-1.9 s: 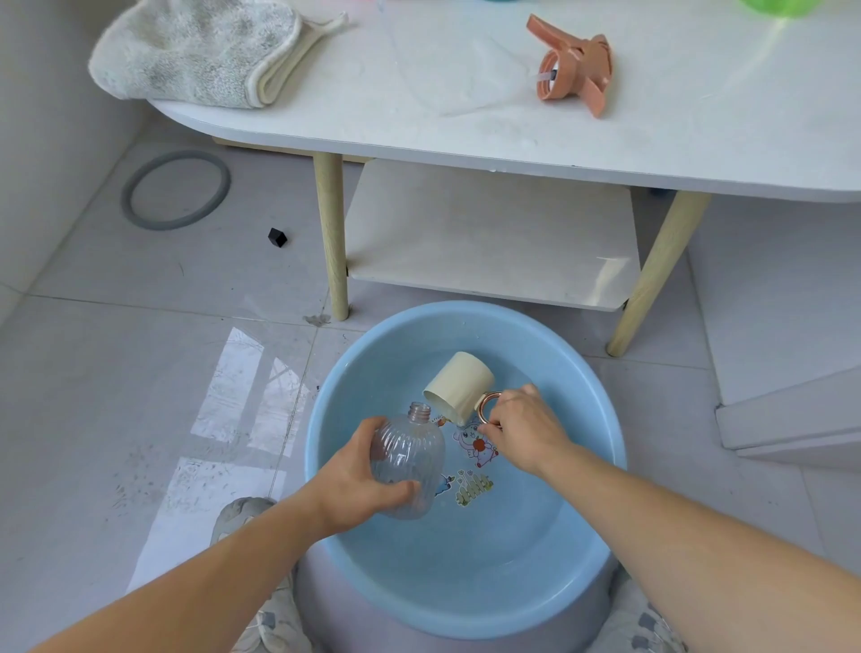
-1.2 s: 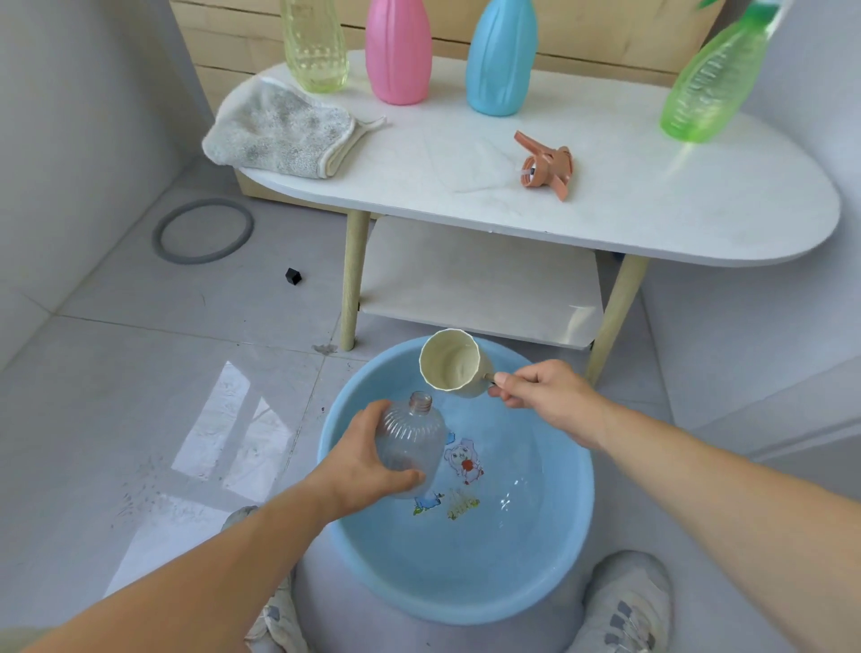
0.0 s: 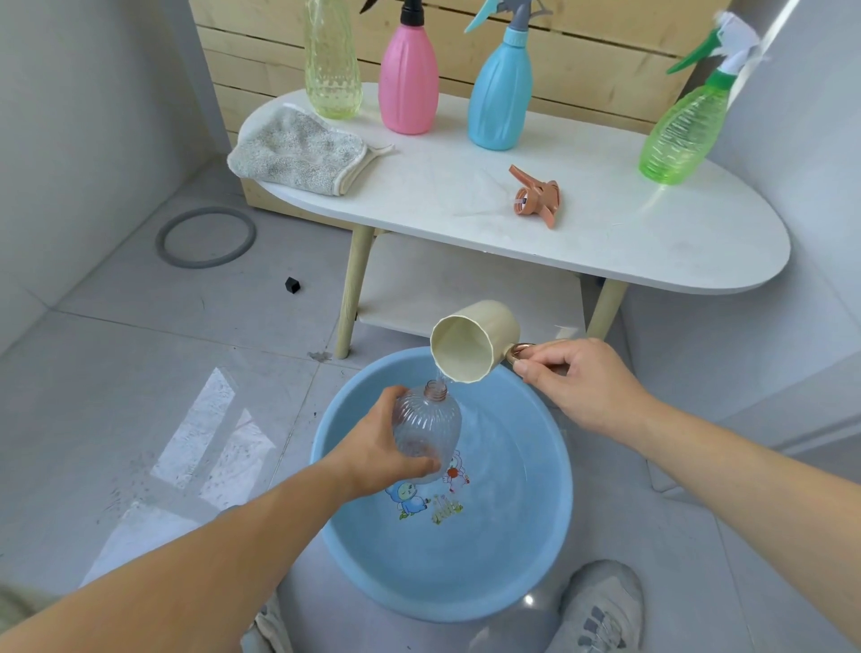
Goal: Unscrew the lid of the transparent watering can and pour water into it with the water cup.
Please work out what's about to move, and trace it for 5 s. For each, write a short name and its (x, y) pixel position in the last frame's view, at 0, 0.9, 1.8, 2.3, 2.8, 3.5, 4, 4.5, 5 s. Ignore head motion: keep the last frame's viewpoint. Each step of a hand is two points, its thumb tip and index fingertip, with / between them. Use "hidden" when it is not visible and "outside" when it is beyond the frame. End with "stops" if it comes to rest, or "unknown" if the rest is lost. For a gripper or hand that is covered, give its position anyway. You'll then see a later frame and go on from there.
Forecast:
clear ribbed spray bottle: (428, 429) (425, 432) (424, 431) (407, 446) (398, 455) (396, 450) (416, 429) (426, 422) (427, 423)
cream mug with ring handle: (475, 341) (468, 327) (462, 346) (461, 411) (448, 414) (440, 410) (461, 346) (473, 343) (474, 334)
left hand: (438, 461)/(409, 389) (436, 463)/(407, 394) (436, 460)/(408, 394) (415, 472)/(395, 414) (408, 480)/(384, 422) (405, 476)/(380, 417) (429, 459)/(399, 394) (438, 452)/(408, 381) (439, 453)/(410, 382)
right hand: (518, 365)/(514, 377) (514, 364)/(513, 370) (499, 377)/(505, 389) (479, 427)/(495, 451) (467, 438)/(480, 455) (463, 421)/(468, 443) (497, 362)/(501, 389) (516, 362)/(530, 396) (515, 358)/(525, 386)

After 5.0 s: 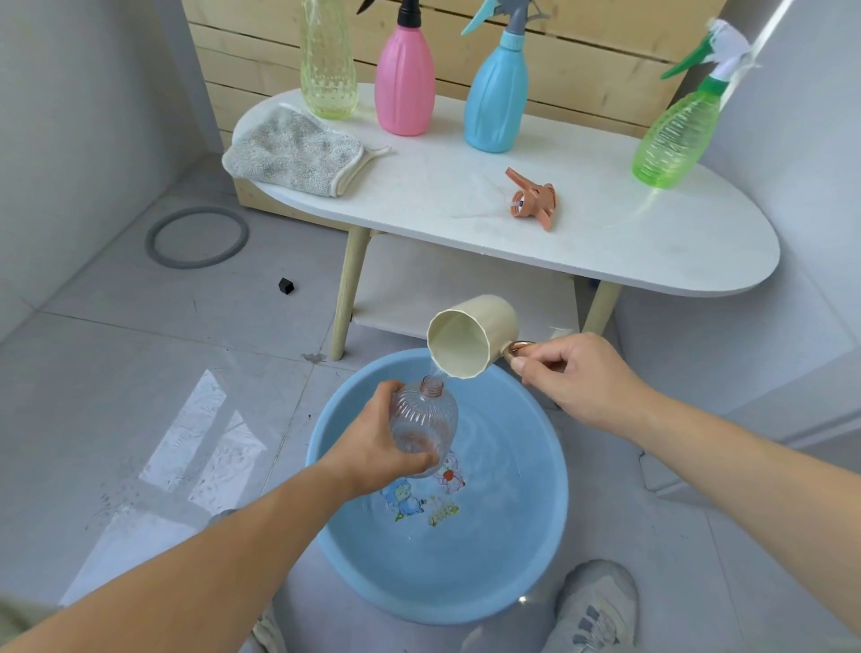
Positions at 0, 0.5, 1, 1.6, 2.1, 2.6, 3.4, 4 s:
clear ribbed spray bottle: (424, 425) (425, 424) (425, 423) (423, 425) (412, 438) (396, 452) (394, 452) (406, 432)
cream mug with ring handle: (472, 337) (469, 327) (467, 321) (453, 326) (465, 386) (447, 409) (432, 423) (445, 360)
left hand: (436, 456)/(406, 384) (438, 455)/(408, 385) (438, 454)/(406, 385) (437, 456)/(405, 387) (426, 472)/(401, 407) (409, 485)/(387, 423) (408, 485)/(387, 425) (422, 470)/(397, 404)
right hand: (513, 360)/(523, 388) (514, 358)/(515, 374) (513, 362)/(517, 373) (503, 365)/(518, 377) (489, 404)/(519, 425) (463, 433)/(483, 447) (450, 434)/(465, 456) (483, 369)/(480, 393)

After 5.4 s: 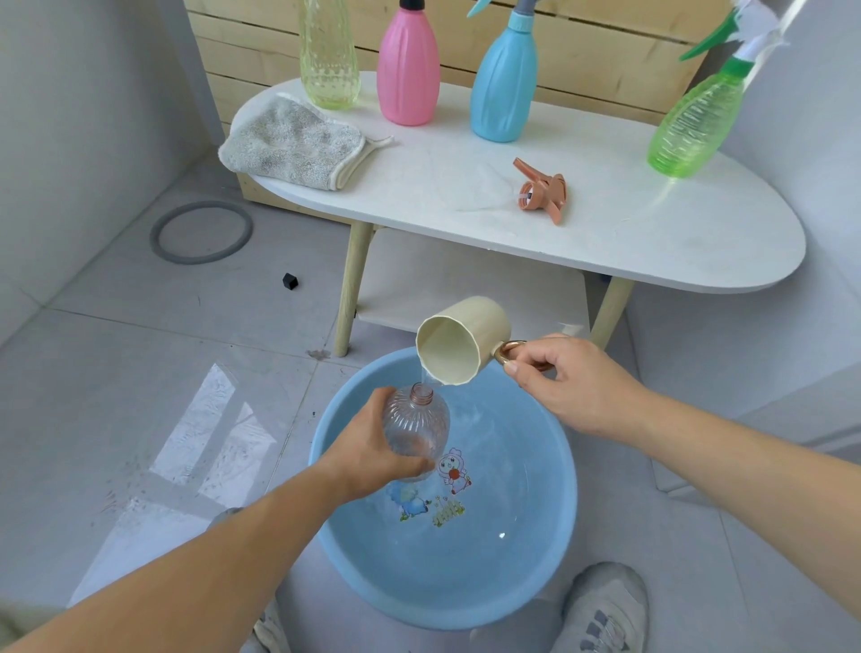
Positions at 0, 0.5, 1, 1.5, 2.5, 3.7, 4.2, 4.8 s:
clear ribbed spray bottle: (416, 428) (416, 428) (416, 429) (416, 431) (408, 448) (392, 441) (413, 421) (417, 419)
cream mug with ring handle: (463, 341) (461, 335) (457, 329) (452, 325) (443, 413) (439, 386) (461, 333) (463, 343)
left hand: (432, 461)/(403, 393) (432, 460)/(404, 394) (432, 462)/(403, 397) (432, 467)/(404, 398) (421, 484)/(399, 423) (409, 481)/(384, 417) (432, 464)/(405, 395) (438, 460)/(408, 388)
right hand: (509, 363)/(538, 388) (507, 366)/(533, 383) (505, 363)/(523, 381) (505, 365)/(523, 374) (463, 439)/(473, 446) (474, 393)/(470, 410) (507, 345)/(499, 378) (508, 356)/(511, 384)

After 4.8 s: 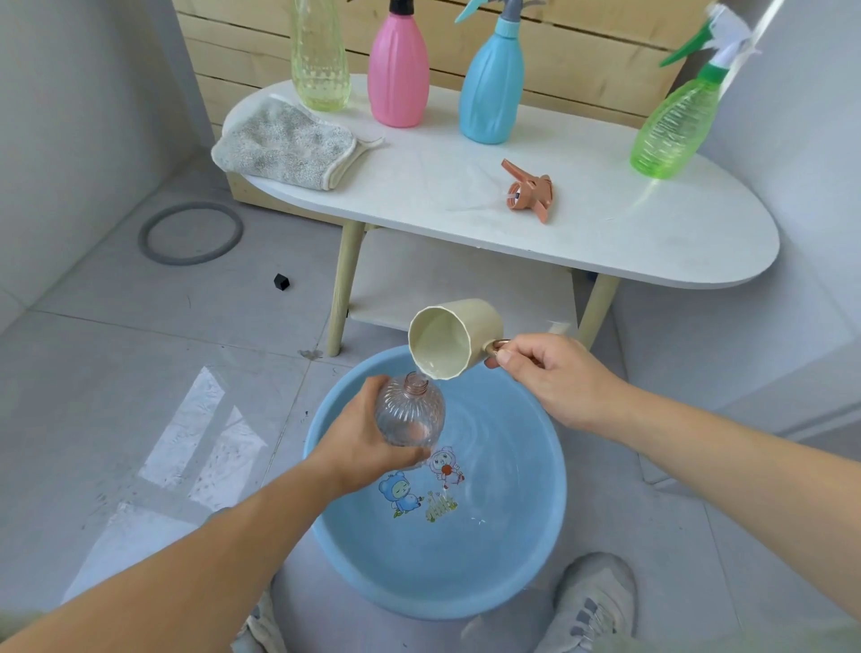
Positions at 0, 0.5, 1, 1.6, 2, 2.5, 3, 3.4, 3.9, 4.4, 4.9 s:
clear ribbed spray bottle: (410, 413) (411, 416) (408, 416) (408, 418) (407, 419) (402, 428) (391, 440) (389, 436) (402, 419) (408, 413) (411, 413)
cream mug with ring handle: (455, 338) (455, 337) (452, 330) (444, 326) (436, 327) (463, 376) (442, 415) (433, 417) (448, 340) (454, 334) (450, 331)
left hand: (431, 453)/(401, 384) (431, 453)/(400, 385) (428, 454)/(399, 388) (424, 454)/(398, 391) (425, 456)/(400, 393) (419, 465)/(394, 405) (410, 476)/(380, 416) (405, 474)/(380, 414) (417, 456)/(391, 397) (426, 452)/(397, 387) (427, 449)/(401, 388)
right hand: (498, 350)/(502, 377) (497, 354)/(522, 378) (498, 354)/(524, 376) (493, 359)/(514, 376) (491, 367)/(508, 377) (488, 390)/(505, 411) (464, 438)/(472, 452) (456, 419)/(462, 445) (483, 349)/(486, 373) (497, 355)/(524, 378) (499, 360)/(523, 376)

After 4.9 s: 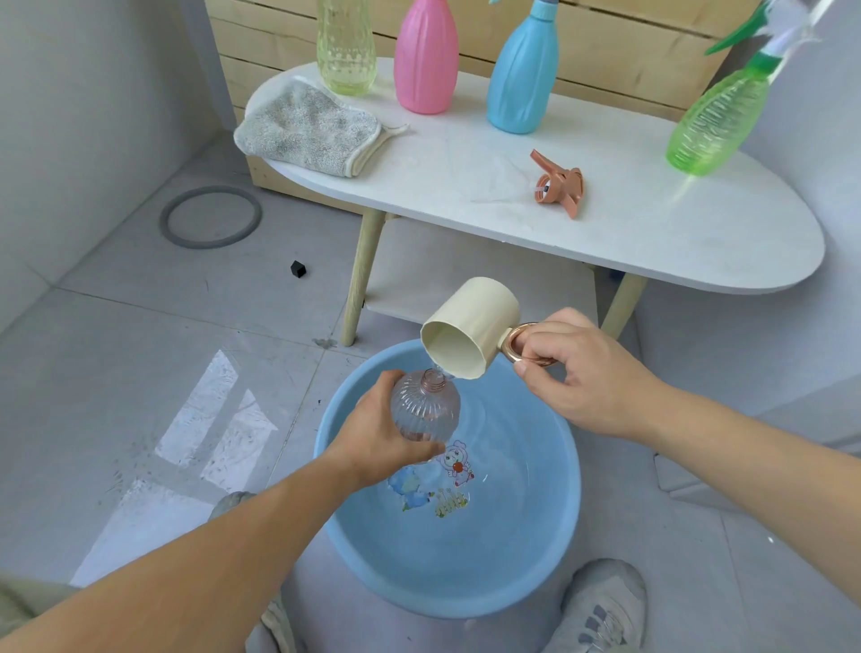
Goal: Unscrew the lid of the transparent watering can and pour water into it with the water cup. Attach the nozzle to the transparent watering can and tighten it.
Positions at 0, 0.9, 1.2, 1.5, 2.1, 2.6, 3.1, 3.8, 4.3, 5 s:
clear ribbed spray bottle: (426, 409) (440, 394) (470, 357) (483, 299) (544, 199) (560, 206) (534, 182) (501, 179) (503, 150) (522, 158)
cream mug with ring handle: (471, 327) (490, 289) (524, 240) (605, 164) (673, 198) (687, 202) (724, 167) stops
terracotta spray nozzle: (560, 183) (560, 183) (560, 183) (560, 183) (560, 183) (560, 183) (560, 183) (575, 133) outside outside
left hand: (441, 446)/(417, 383) (453, 433)/(430, 359) (487, 402)/(466, 319) (495, 343)/(475, 248) (561, 247)/(536, 161) (577, 252)/(551, 166) (556, 228)/(527, 143) (523, 219)/(491, 140) (533, 185)/(489, 112) (552, 187)/(507, 121)
right hand: (521, 361)/(546, 378) (551, 318)/(560, 337) (627, 230)/(619, 271) (724, 134)/(709, 167) (767, 176)/(754, 196) (802, 144)/(785, 175) (599, 99)/(596, 117) (541, 138)/(560, 154) outside outside

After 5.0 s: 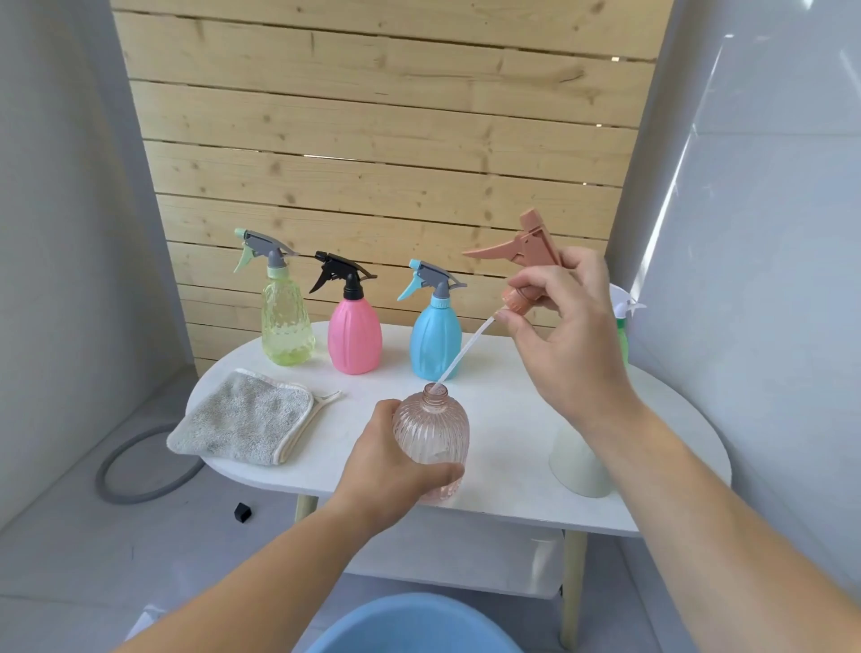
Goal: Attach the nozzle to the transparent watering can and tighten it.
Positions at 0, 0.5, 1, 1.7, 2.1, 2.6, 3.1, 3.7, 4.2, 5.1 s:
terracotta spray nozzle: (529, 252) (488, 265) (449, 311) (432, 354) (431, 356) (438, 357) (429, 359) stops
left hand: (461, 468)/(414, 410) (461, 461)/(412, 403) (463, 458)/(419, 401) (461, 456)/(425, 398) (456, 461)/(423, 399) (452, 460)/(432, 397) (454, 461)/(431, 394) (456, 460)/(433, 391) (456, 462)/(430, 398) (451, 469)/(429, 399)
right hand: (505, 312)/(509, 284) (496, 316)/(485, 299) (445, 369)/(434, 339) (440, 381)/(417, 345) (427, 386)/(417, 356) (435, 387)/(420, 351) (421, 386)/(420, 325) (423, 388)/(421, 327) (429, 396)/(437, 379) (433, 397)/(454, 356)

